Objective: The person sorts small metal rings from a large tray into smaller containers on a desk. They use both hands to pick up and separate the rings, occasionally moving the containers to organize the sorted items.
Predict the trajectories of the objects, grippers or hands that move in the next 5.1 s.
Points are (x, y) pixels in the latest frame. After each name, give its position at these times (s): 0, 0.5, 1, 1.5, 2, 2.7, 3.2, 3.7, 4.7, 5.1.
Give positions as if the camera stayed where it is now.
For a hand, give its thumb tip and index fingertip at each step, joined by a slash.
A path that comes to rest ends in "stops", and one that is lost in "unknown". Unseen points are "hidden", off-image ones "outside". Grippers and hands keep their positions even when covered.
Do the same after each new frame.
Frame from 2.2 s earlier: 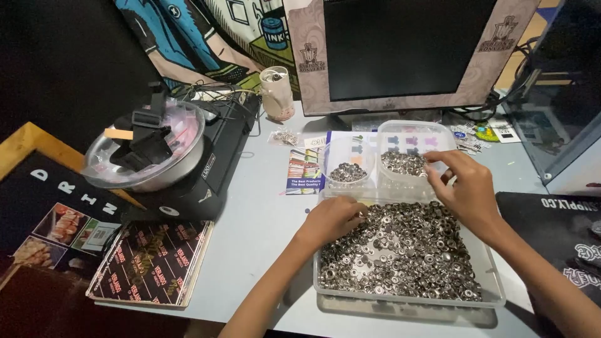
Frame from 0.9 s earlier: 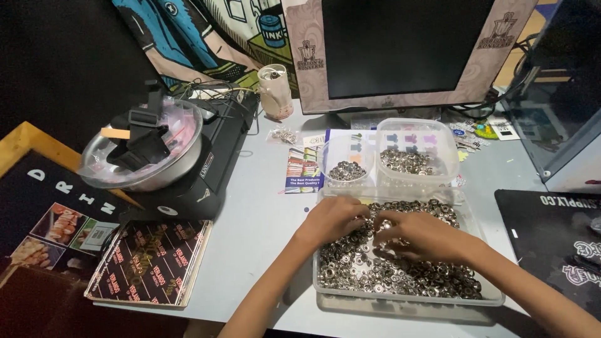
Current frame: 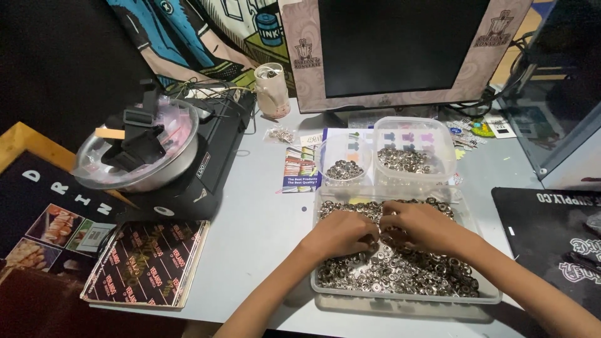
small metal ring: hidden hidden hidden hidden (379, 211) (368, 201) hidden hidden hidden hidden
left hand: (364, 247)/(370, 240) (367, 250)/(373, 245) (350, 186)/(351, 187) (348, 177)/(350, 174) (377, 213)/(380, 204) (368, 205)/(370, 200) (338, 172)/(337, 166) (370, 210)/(370, 208) (366, 222)/(367, 219) (365, 222)/(367, 217)
right hand: (397, 235)/(385, 232) (389, 248)/(378, 245) (389, 250)/(378, 250) (390, 251)/(380, 253) (387, 219)/(380, 215) (384, 213)/(378, 207) (395, 233)/(381, 228) (380, 257)/(369, 243) (383, 272)/(361, 246) (385, 269)/(364, 250)

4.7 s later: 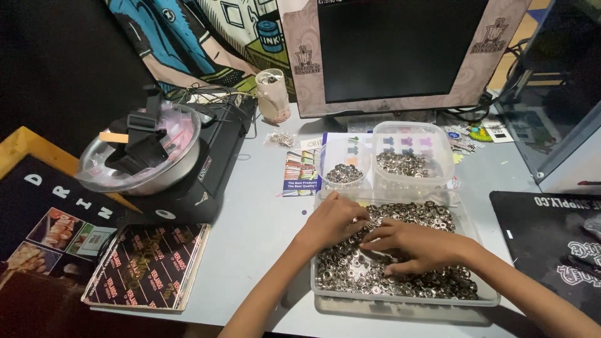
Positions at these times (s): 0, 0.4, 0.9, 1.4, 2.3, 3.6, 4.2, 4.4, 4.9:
left hand: (365, 225)/(366, 223) (364, 225)/(365, 221) (363, 225)/(364, 221) (363, 227)/(366, 221) (372, 221)/(378, 209) (347, 181)/(348, 176) (361, 216)/(362, 213) (353, 219)/(354, 216) (353, 229)/(357, 224)
right hand: (382, 275)/(360, 249) (383, 271)/(363, 254) (388, 251)/(378, 250) (390, 249)/(380, 245) (386, 218)/(379, 212) (387, 249)/(370, 241) (398, 256)/(384, 253) (413, 229)/(399, 227) (397, 227)/(390, 223)

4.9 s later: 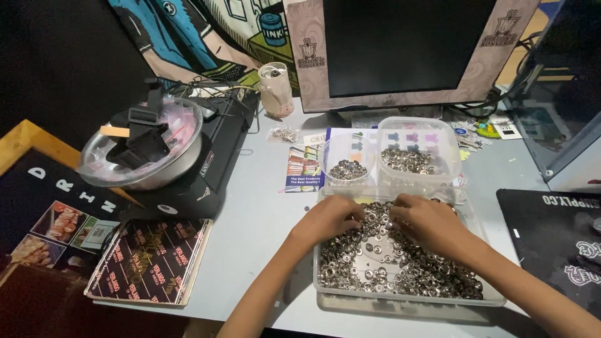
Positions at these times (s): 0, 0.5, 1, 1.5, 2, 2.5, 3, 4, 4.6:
small metal ring: hidden (381, 213) (382, 216) (413, 180) hidden hidden hidden hidden hidden
small metal ring: hidden hidden hidden hidden hidden (370, 210) (381, 221) hidden hidden
left hand: (357, 227)/(362, 221) (378, 216)/(382, 207) (380, 219)/(380, 210) (369, 233)/(372, 226) (369, 233)/(371, 227) (368, 217)/(372, 209) (375, 221)/(378, 214) (372, 229)/(373, 222) (369, 235)/(374, 222)
right hand: (402, 226)/(395, 221) (384, 227)/(375, 205) (386, 224)/(378, 210) (416, 184)/(410, 179) (414, 187)/(405, 173) (394, 226)/(373, 205) (391, 228)/(378, 221) (428, 175)/(422, 167) (405, 242)/(399, 220)

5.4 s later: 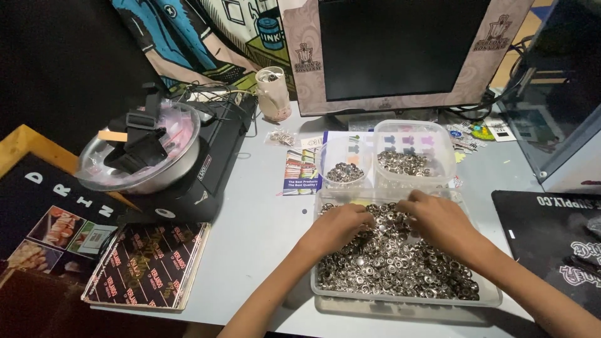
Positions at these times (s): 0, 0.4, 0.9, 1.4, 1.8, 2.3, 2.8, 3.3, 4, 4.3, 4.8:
small metal ring: hidden hidden (377, 223) (378, 227) (376, 224) (375, 221) (377, 222) (348, 188) hidden hidden hidden
left hand: (363, 231)/(371, 227) (363, 229)/(369, 219) (369, 228)/(376, 220) (373, 233)/(378, 215) (373, 232)/(376, 214) (370, 226)/(370, 219) (374, 226)/(374, 216) (348, 191)/(350, 186) (345, 187)/(348, 184) (362, 206)/(362, 205) (363, 211)/(365, 210)
right hand: (414, 223)/(397, 209) (396, 246)/(382, 245) (388, 238)/(376, 234) (383, 228)/(381, 230) (382, 224)/(377, 225) (386, 224)/(379, 222) (386, 223)/(379, 221) (390, 222)/(376, 215) (377, 274)/(369, 260) (402, 228)/(391, 224) (396, 232)/(388, 225)

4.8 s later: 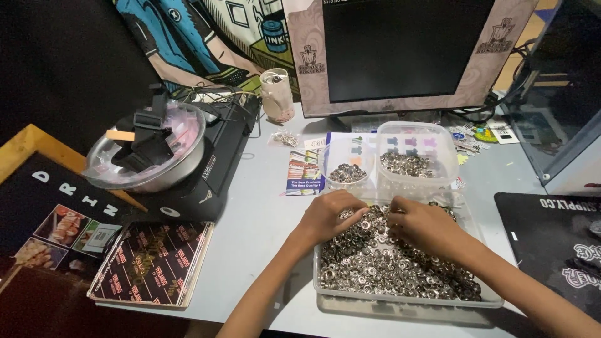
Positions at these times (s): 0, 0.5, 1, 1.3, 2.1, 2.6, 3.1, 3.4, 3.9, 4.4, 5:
small metal ring: hidden hidden hidden hidden hidden hidden hidden hidden hidden (372, 212) (363, 197)
left hand: (366, 211)/(367, 210) (366, 212)/(367, 210) (365, 212)/(368, 210) (366, 212)/(368, 211) (366, 213)/(368, 211) (366, 213)/(367, 211) (366, 213)/(368, 212) (366, 214)/(368, 212) (365, 215)/(367, 213) (369, 211)/(373, 214) (362, 204)/(364, 197)
right hand: (399, 232)/(390, 226) (402, 228)/(386, 223) (396, 238)/(383, 236) (403, 221)/(396, 219) (397, 248)/(379, 236) (396, 252)/(373, 245) (393, 247)/(378, 245) (386, 242)/(378, 243) (382, 248)/(375, 240) (380, 229)/(381, 224) (393, 209)/(384, 202)

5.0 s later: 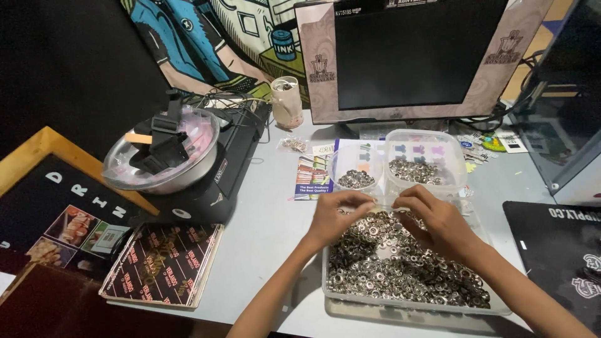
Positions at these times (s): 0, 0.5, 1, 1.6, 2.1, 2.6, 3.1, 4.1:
left hand: (373, 208)/(374, 202) (344, 181)/(346, 167) (379, 226)/(381, 225) (371, 251)/(374, 241) (370, 248)/(375, 241) (371, 245)/(375, 238) (371, 246)/(375, 239) (385, 244)/(390, 239)
right hand: (403, 214)/(394, 207) (401, 230)/(386, 218) (394, 284)/(392, 280) (416, 233)/(395, 215) (403, 268)/(390, 268) (401, 265)/(400, 267) (405, 265)/(403, 270) (393, 244)/(393, 238)

